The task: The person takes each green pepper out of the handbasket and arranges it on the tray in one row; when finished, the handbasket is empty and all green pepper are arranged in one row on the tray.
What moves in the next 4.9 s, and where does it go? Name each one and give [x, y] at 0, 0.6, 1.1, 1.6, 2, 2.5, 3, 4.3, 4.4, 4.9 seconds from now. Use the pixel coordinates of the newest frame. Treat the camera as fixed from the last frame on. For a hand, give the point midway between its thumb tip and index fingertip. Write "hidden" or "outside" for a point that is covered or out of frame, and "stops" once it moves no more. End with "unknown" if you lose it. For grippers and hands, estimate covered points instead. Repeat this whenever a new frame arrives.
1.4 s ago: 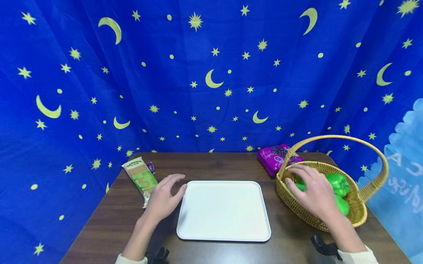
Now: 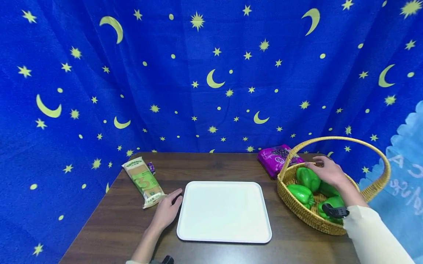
right hand: [307, 161] [305, 165] [303, 168] [299, 165] [300, 164] [302, 161] [301, 164] [300, 172] stops

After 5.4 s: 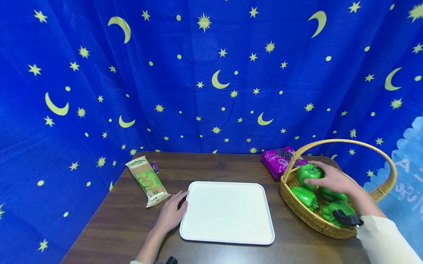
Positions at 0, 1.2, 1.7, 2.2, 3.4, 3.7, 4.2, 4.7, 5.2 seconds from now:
green bell pepper: [309, 177] [297, 180] [288, 184] [272, 184] [249, 189] [248, 189] [248, 189] [246, 189] [235, 185]
right hand: [307, 171] [293, 174] [283, 181] [267, 180] [245, 188] [247, 187] [252, 190] [248, 190] [237, 186]

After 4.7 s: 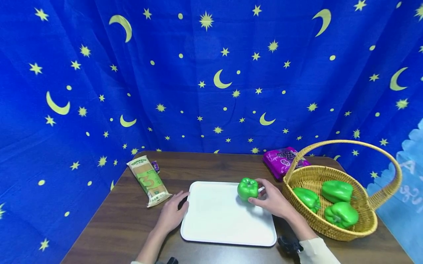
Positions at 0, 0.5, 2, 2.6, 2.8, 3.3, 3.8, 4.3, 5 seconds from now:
green bell pepper: [248, 189] [236, 185] [199, 180] stops
right hand: [250, 190] [238, 186] [202, 181] [200, 182] [200, 182] [209, 177] [227, 176] [252, 176] [288, 176]

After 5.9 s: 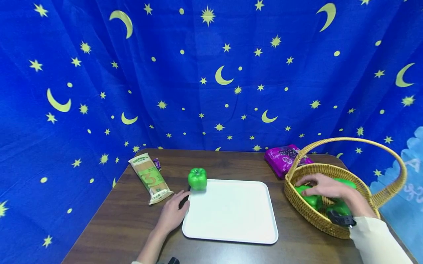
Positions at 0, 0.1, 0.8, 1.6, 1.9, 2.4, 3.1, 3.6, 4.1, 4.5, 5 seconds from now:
green bell pepper: [309, 196] [309, 195] [308, 187] [309, 187] [309, 187] [311, 182] stops
right hand: [298, 189] [299, 188] [304, 176] [305, 184] [304, 184] [309, 176] [305, 170] stops

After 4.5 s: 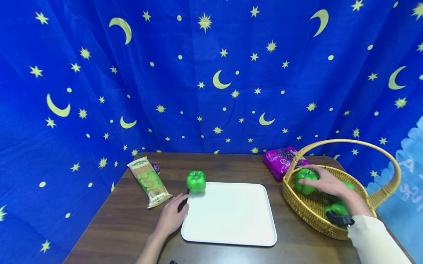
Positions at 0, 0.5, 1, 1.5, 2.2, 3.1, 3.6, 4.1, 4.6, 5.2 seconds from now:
green bell pepper: [306, 181] [306, 181] [305, 182] [298, 184] [273, 183] [251, 190] [251, 190] [251, 190] [240, 184] [226, 181]
right hand: [301, 173] [301, 173] [298, 176] [289, 180] [266, 178] [244, 188] [248, 188] [253, 189] [243, 183] [228, 180]

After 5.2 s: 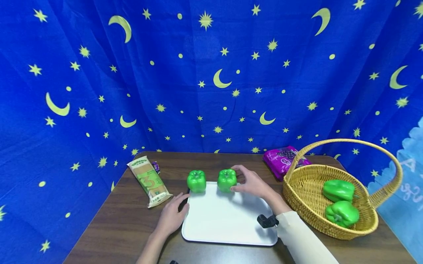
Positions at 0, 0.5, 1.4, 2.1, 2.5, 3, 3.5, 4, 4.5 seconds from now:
green bell pepper: [227, 180] [219, 181] stops
right hand: [229, 179] [221, 180] [220, 177] [240, 169] [259, 173] [283, 182] [311, 170] [327, 171] [325, 183]

